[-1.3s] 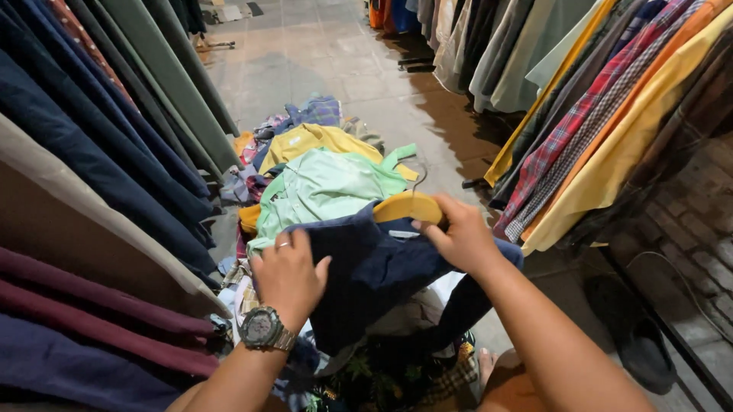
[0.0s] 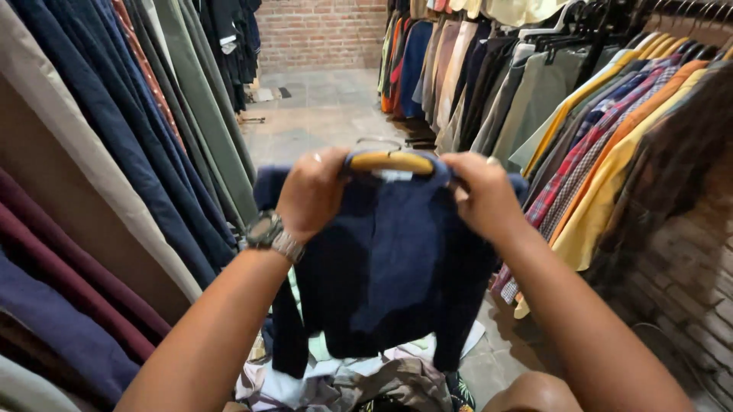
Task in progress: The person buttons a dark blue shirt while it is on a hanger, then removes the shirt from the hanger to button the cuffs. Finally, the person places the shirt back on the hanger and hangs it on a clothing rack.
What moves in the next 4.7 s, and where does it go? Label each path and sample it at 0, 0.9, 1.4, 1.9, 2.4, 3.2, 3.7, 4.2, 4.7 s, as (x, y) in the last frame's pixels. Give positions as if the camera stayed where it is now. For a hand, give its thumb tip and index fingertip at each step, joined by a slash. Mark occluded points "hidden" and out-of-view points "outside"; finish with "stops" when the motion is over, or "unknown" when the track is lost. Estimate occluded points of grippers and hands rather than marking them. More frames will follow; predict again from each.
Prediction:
dark blue shirt: (384, 257) (388, 308) (389, 289) (390, 272) (451, 310) (581, 323) outside outside (710, 209)
yellow wooden hanger: (392, 162) (400, 178) (403, 168) (395, 164) (433, 190) (683, 200) outside outside outside
left hand: (349, 177)/(350, 158) (355, 231)/(353, 200) (346, 209)/(345, 197) (338, 197)/(338, 185) (395, 232)/(391, 193) (636, 297)/(654, 304) outside outside (707, 144)/(726, 138)
right hand: (448, 183)/(434, 161) (451, 232)/(446, 213) (463, 228)/(461, 220) (485, 247)/(460, 235) (525, 301)/(501, 251) (577, 347)/(650, 293) outside outside (700, 153)/(714, 132)

